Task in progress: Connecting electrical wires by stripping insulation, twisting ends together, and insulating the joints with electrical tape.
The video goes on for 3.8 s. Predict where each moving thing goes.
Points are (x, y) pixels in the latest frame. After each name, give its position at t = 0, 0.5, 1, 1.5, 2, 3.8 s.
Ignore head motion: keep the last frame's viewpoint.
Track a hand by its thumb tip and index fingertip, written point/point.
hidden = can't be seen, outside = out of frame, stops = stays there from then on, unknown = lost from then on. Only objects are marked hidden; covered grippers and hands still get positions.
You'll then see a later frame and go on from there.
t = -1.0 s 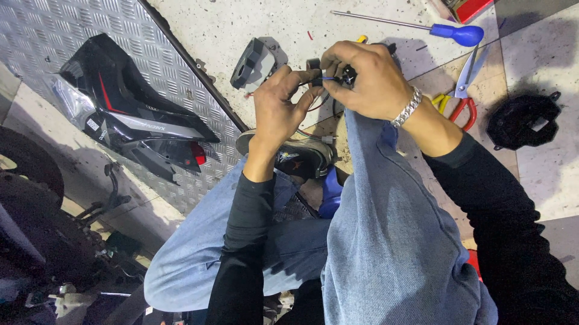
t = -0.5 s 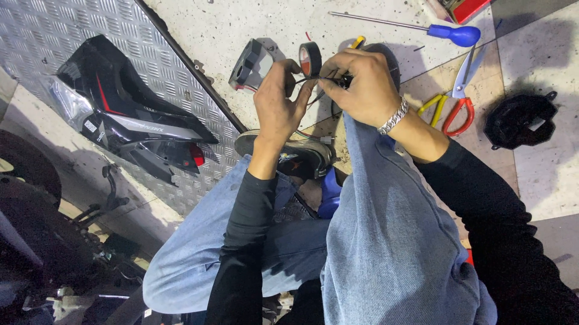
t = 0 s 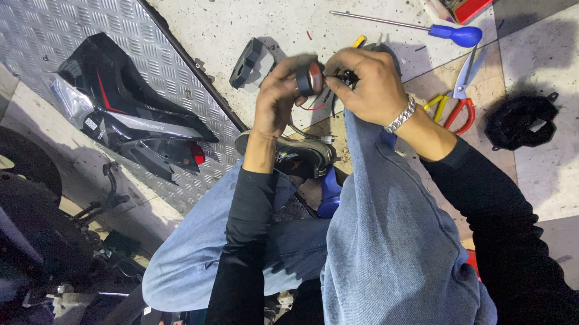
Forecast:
black electrical tape roll: (308, 79) (331, 102) (355, 87) (396, 131) (445, 100) (445, 100)
black ignition switch with wires and keys: (346, 78) (338, 68) (331, 60) (334, 53) (324, 63) (208, 6)
left hand: (295, 81)/(310, 63) (327, 90)/(321, 89) (342, 90)/(335, 88) (345, 87)/(339, 87) (324, 92)/(324, 89) (263, 77)/(227, 71)
right hand: (328, 80)/(328, 68) (328, 85)/(325, 73) (346, 94)/(347, 83) (389, 138)/(391, 128) (376, 83)/(380, 79) outside

